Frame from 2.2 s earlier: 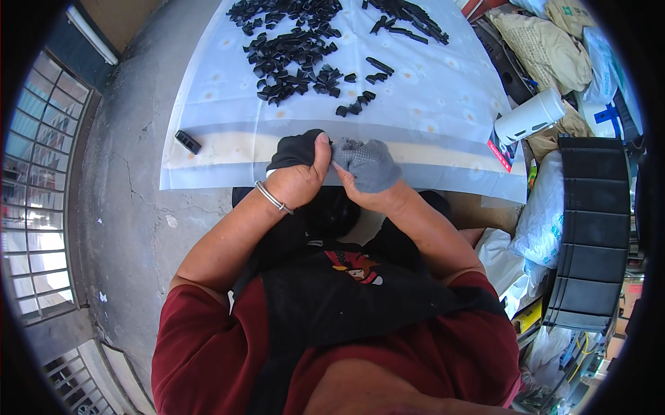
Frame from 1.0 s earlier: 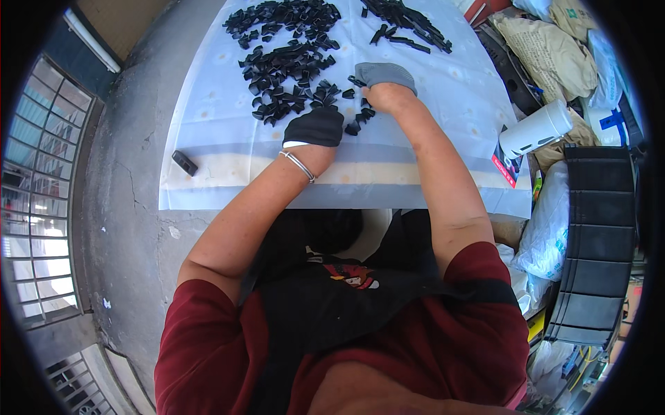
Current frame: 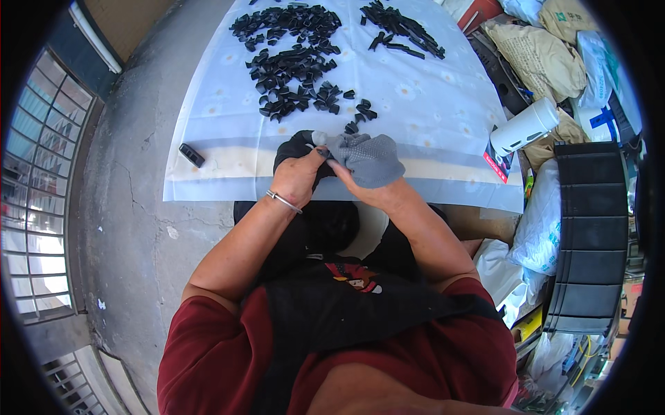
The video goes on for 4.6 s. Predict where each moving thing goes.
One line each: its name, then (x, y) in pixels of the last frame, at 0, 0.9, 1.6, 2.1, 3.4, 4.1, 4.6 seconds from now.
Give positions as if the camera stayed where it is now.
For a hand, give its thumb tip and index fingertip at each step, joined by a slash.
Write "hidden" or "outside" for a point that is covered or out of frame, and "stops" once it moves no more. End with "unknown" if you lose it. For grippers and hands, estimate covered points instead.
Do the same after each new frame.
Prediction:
long black plastic clip piece: hidden hidden hidden (319, 53) (373, 158) (356, 177) (354, 183)
left hand: (323, 145)/(324, 138) (321, 135)/(324, 159) (278, 123)/(264, 105) (299, 130)/(307, 115) (355, 171)/(357, 162) (341, 166)/(347, 186) (345, 166)/(345, 186)
right hand: (334, 164)/(335, 149) (352, 173)/(348, 166) (330, 85)/(320, 73) (329, 62)/(327, 49) (367, 172)/(372, 156) (371, 193)/(368, 185) (374, 195)/(372, 184)

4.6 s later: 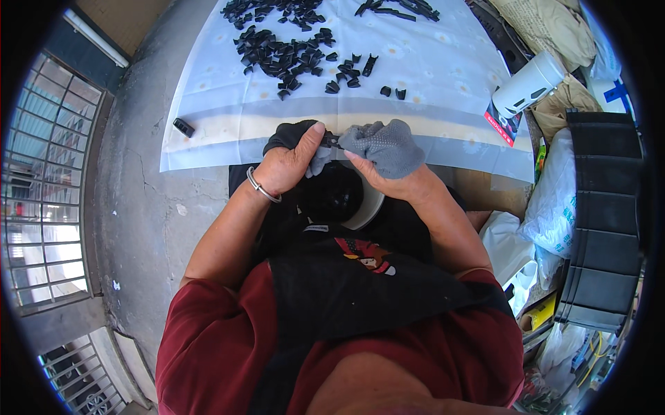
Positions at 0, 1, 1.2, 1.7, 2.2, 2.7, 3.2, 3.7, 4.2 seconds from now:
long black plastic clip piece: (370, 64) hidden hidden (400, 38) hidden hidden hidden hidden hidden
bunch of long black plastic pieces: (412, 8) (412, 8) (412, 8) (412, 8) (419, 15) (377, 52) (383, 65) stops
long black plastic clip piece: hidden hidden hidden hidden hidden hidden (397, 31) (324, 99) (329, 114)
left hand: (318, 123)/(324, 145) (330, 95)/(332, 84) (322, 93)/(325, 82) (303, 90)/(303, 77) (292, 111)/(303, 100) (294, 100)/(298, 91) (298, 76)/(300, 70) (325, 91)/(327, 96) (309, 99)/(319, 118)
right hand: (352, 152)/(351, 141) (382, 66)/(375, 56) (408, 79)/(407, 69) (398, 44)/(398, 34) outside (370, 39)/(374, 36) (391, 38)/(394, 33) (333, 106)/(331, 88) (339, 123)/(342, 112)

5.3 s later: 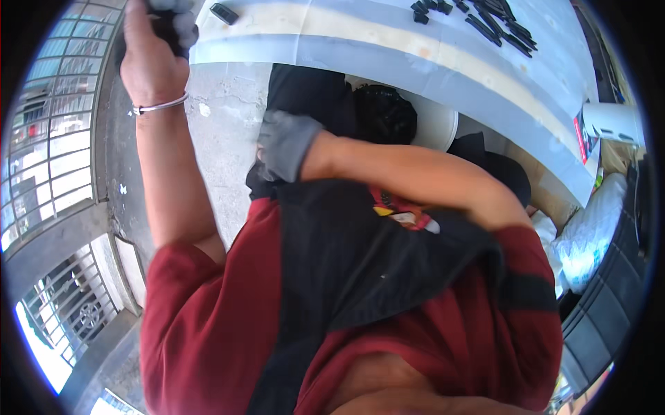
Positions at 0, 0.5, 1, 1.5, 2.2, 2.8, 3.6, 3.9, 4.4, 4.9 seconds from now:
left hand: (138, 16)/(172, 7) (217, 291)/(234, 254) (258, 331)/(283, 285) (254, 324)/(275, 275) (250, 319)/(274, 266) (293, 129)/(295, 111) (362, 1)/outside (392, 3)/outside (411, 8)/(399, 3) (376, 80)/(377, 64)
right hand: (273, 166)/(274, 159) (323, 89)/(313, 86) (332, 119)/(326, 109) (289, 177)/(278, 168) (290, 181)/(280, 172) (436, 39)/(441, 33) (464, 45)/(471, 42) (510, 103)/(524, 89) (432, 206)/(431, 176) (422, 154)/(436, 139)

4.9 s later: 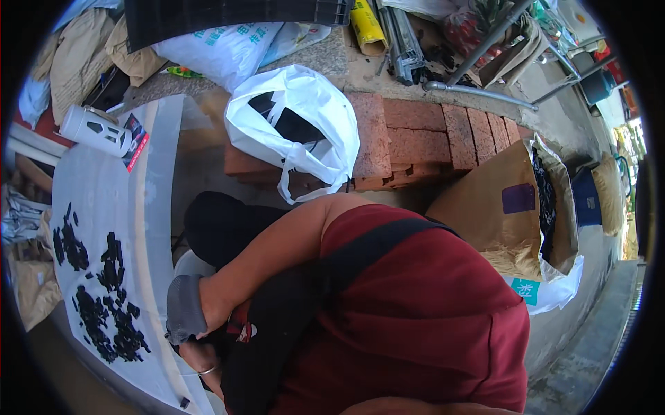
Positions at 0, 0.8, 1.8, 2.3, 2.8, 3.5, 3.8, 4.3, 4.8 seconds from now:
long black plastic clip piece: hidden hidden hidden hidden hidden (114, 268) (114, 268) (124, 277) (137, 330)
left hand: (192, 327)/(185, 324) (182, 336)/(187, 328) (154, 324)/(153, 328) (150, 325)/(145, 323) (164, 367)/(161, 356) (141, 349)/(158, 343) (148, 341)/(158, 340) (140, 316)/(136, 317) (142, 321)/(142, 317)
right hand: (198, 336)/(187, 329) (184, 323)/(177, 315) (129, 285)/(121, 280) (137, 295)/(131, 291) (154, 356)/(146, 353) (155, 329)/(149, 330) (164, 334)/(158, 335) (129, 260)/(124, 263) (147, 320)/(139, 318)

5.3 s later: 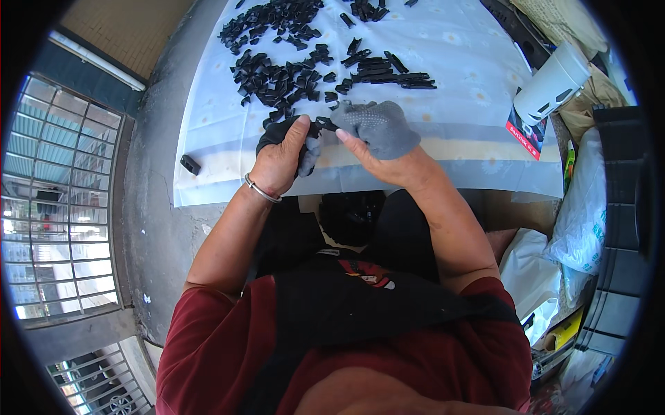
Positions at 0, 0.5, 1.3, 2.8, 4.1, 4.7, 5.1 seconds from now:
long black plastic clip piece: (418, 85) (418, 85) (418, 85) (323, 135) hidden hidden hidden
long black plastic clip piece: hidden hidden hidden (367, 92) (364, 110) (326, 143) (315, 137)
left hand: (303, 114)/(317, 135) (308, 117)/(313, 139) (307, 157)/(307, 159) (302, 117)/(317, 140) (330, 120)/(329, 102) (319, 142)/(324, 139) (298, 126)/(314, 142)
right hand: (340, 138)/(338, 123) (346, 148)/(338, 134) (319, 174)/(318, 161) (343, 148)/(339, 132) (374, 112)/(373, 97) (330, 154)/(330, 139) (341, 148)/(345, 138)

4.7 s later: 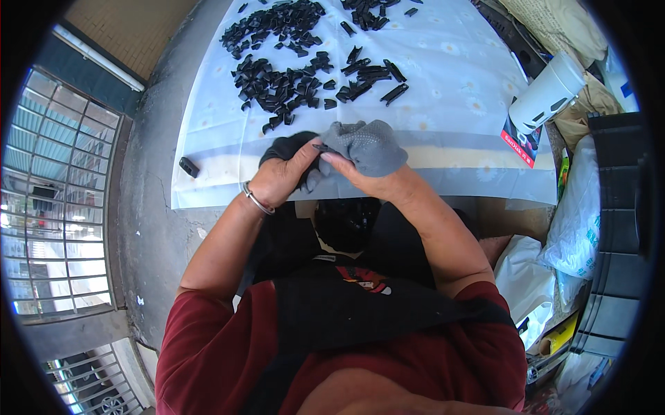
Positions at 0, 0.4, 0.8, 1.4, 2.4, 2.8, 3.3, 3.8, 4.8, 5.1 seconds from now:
long black plastic clip piece: (394, 93) (394, 93) (394, 93) (382, 98) (321, 167) (306, 147) (337, 126) hidden hidden hidden
left hand: (318, 148)/(322, 145) (298, 132)/(313, 148) (308, 142)/(313, 159) (271, 127)/(267, 116) (321, 164)/(331, 137) (301, 140)/(316, 143) (303, 130)/(316, 141) (340, 148)/(341, 138) (312, 164)/(322, 169) (311, 169)/(320, 183)
right hand: (328, 160)/(328, 145) (339, 155)/(343, 145) (334, 167)/(327, 158) (390, 103)/(392, 89) (328, 172)/(322, 157) (320, 159)/(319, 145) (343, 133)/(344, 111) (374, 113)/(376, 99) (328, 175)/(325, 160) (323, 184)/(317, 166)

